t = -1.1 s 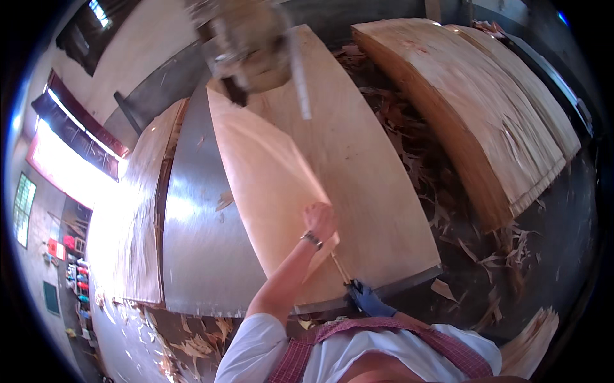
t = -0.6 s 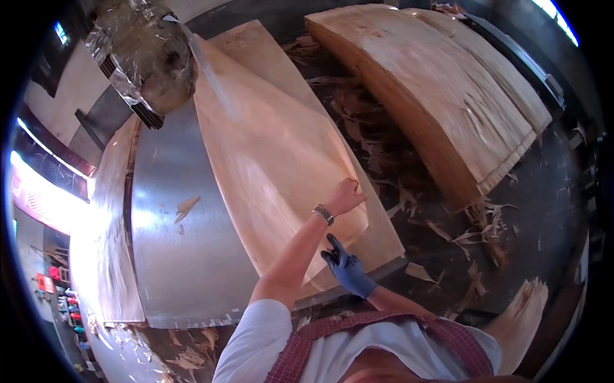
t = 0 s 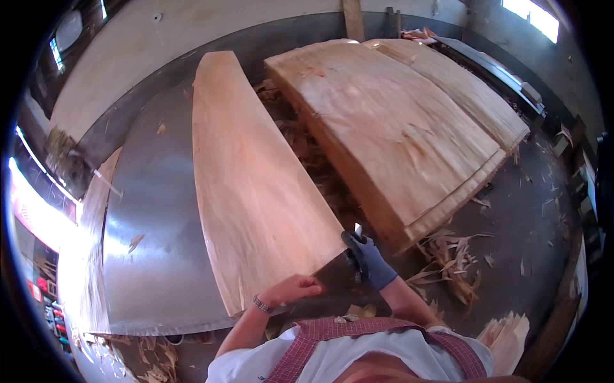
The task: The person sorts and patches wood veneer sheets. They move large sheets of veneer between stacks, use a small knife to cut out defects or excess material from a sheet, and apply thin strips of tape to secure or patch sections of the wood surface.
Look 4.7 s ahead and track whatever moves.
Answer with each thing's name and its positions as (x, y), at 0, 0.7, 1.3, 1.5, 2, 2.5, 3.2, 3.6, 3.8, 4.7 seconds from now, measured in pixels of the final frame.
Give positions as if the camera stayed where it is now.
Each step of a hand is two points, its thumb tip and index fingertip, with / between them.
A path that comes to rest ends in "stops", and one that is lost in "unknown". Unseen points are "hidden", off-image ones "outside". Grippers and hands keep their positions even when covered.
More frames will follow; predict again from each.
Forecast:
large pale wood veneer sheet: (254, 182) (393, 113) (446, 103) (450, 103) (439, 111) (430, 118) (427, 122) (420, 134) (423, 134) (413, 148)
small knife: (358, 236) (494, 148) (507, 131) (505, 133) (499, 136) hidden hidden hidden hidden hidden
left hand: (320, 287)/(326, 287) (330, 236)/(333, 235) (410, 199)/(406, 197) (416, 198)/(410, 196) (406, 199)/(401, 199) (406, 216)/(402, 215) (413, 206)/(408, 205) (407, 214)/(401, 216) (408, 214)/(401, 215) (378, 245)/(373, 248)
right hand: (346, 234)/(347, 241) (488, 145)/(485, 149) (505, 130)/(502, 130) (505, 128)/(502, 129) (496, 134)/(494, 136) (490, 146)/(489, 147) (490, 153)/(490, 151) (488, 154)/(487, 152) stops

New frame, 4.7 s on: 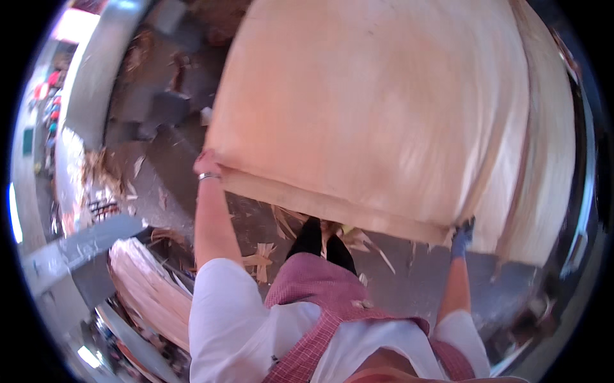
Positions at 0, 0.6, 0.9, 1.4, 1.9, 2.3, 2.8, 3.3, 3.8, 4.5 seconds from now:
large pale wood veneer sheet: (369, 77) (394, 118) (391, 114) (444, 94) (465, 85) (398, 49) stops
long thin wooden stick: hidden hidden hidden (466, 215) (536, 149) (542, 87) (565, 103) (542, 104) (555, 94) (550, 84)
small knife: hidden (462, 225) (459, 221) (455, 250) (489, 214) (516, 178) (554, 175) (531, 197) (546, 160) (538, 142)
left hand: (211, 149)/(206, 148) (194, 141)/(198, 143) (190, 144)/(191, 150) (351, 190)/(357, 167) (382, 196)/(385, 173) (338, 227)/(335, 206) (326, 270)/(313, 259) (438, 231)/(434, 215) (440, 218)/(439, 198) (435, 218)/(436, 202)
right hand: (468, 219)/(474, 214) (459, 220)/(466, 217) (455, 217)/(463, 215) (454, 244)/(451, 250) (498, 257)/(495, 260) (518, 175)/(512, 180) (556, 171)/(553, 176) (533, 194)/(529, 199) (548, 157)/(545, 161) (539, 135)/(534, 144)

